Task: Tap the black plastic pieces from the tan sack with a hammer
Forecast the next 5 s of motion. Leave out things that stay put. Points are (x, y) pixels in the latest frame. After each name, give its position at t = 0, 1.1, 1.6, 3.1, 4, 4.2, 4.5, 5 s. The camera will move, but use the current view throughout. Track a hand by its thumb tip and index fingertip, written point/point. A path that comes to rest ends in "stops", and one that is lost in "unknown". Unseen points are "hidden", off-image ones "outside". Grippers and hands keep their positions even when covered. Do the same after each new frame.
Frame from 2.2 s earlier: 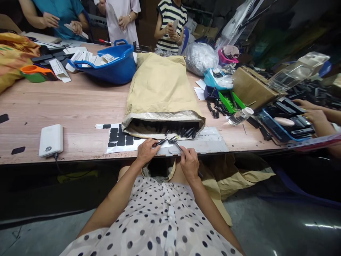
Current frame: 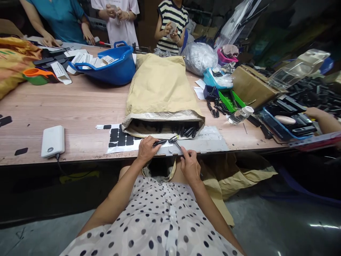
small hammer: (178, 146) (170, 148) (178, 147) stops
left hand: (159, 144)/(159, 142) (159, 145)/(160, 143) (159, 144)/(160, 143) (160, 130)/(158, 129) (157, 128)/(155, 127) (156, 129)/(154, 127) (159, 127)/(156, 126) (159, 145)/(159, 143)
right hand: (184, 157)/(181, 147) (174, 159)/(169, 149) (183, 157)/(179, 149) (180, 158)/(176, 148) stops

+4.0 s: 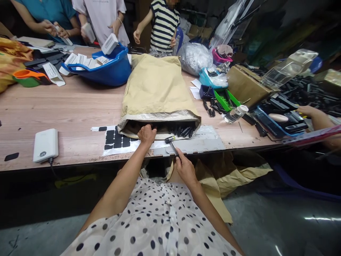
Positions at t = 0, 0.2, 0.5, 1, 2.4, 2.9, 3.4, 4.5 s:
left hand: (154, 128)/(152, 128) (153, 130)/(151, 128) (155, 128)/(153, 127) (156, 146)/(156, 143) (157, 145)/(158, 144) (157, 147)/(158, 150) unknown

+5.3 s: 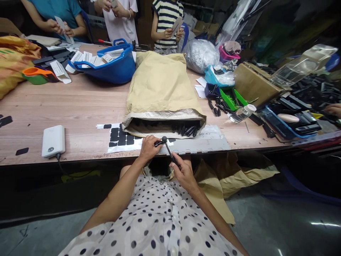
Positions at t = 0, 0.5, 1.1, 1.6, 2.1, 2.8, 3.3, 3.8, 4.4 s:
small hammer: (168, 149) (178, 147) (177, 148) (176, 147) (176, 148) (177, 148) (173, 148) (171, 149) (175, 148)
black plastic piece: (159, 143) (161, 142) (167, 157) hidden hidden hidden hidden hidden hidden
left hand: (160, 145)/(160, 143) (156, 139)/(157, 146) (164, 157)/(164, 158) (163, 149)/(162, 155) (152, 125)/(151, 126) (158, 144)/(157, 141) (159, 144)/(160, 143) stops
right hand: (171, 163)/(169, 152) (179, 160)/(177, 150) (178, 160)/(176, 150) (178, 160)/(175, 149) (178, 160)/(175, 149) (178, 160)/(176, 149) (178, 163)/(174, 151) (176, 164)/(172, 152) (179, 162)/(176, 151)

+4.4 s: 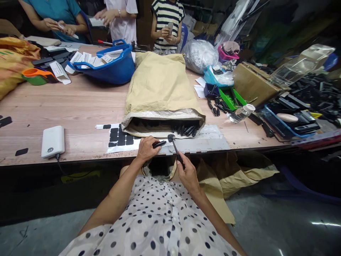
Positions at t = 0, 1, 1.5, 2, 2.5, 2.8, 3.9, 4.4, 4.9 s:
left hand: (159, 146)/(159, 143) (160, 152)/(160, 151) (166, 165)/(168, 168) (159, 93)/(161, 102) (163, 98)/(162, 101) (185, 123)/(181, 122) unknown

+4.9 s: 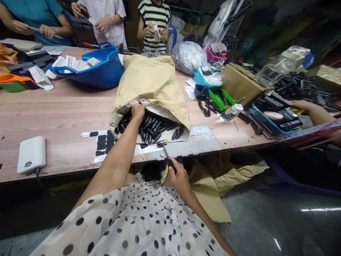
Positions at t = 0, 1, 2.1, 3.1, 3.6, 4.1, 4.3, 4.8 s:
black plastic piece: hidden (158, 138) (155, 149) (156, 150) (162, 175) hidden hidden hidden
black plastic piece: hidden hidden hidden hidden hidden hidden (150, 137) (153, 149)
left hand: (147, 104)/(145, 110) (158, 140)/(158, 140) (154, 152)/(156, 149) (153, 148)/(154, 150) (157, 171)/(158, 176) (153, 147)/(151, 148) (151, 140)/(148, 139) (150, 152)/(151, 149)

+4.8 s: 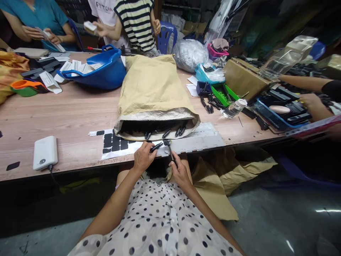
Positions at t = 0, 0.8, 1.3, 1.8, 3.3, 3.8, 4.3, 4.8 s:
black plastic piece: hidden hidden hidden hidden (165, 133) (158, 145) stops
left hand: (154, 150)/(154, 147) (158, 149)/(160, 146) (158, 149)/(160, 148) (158, 149)/(158, 147) (163, 136)/(163, 136) (157, 147)/(157, 145) stops

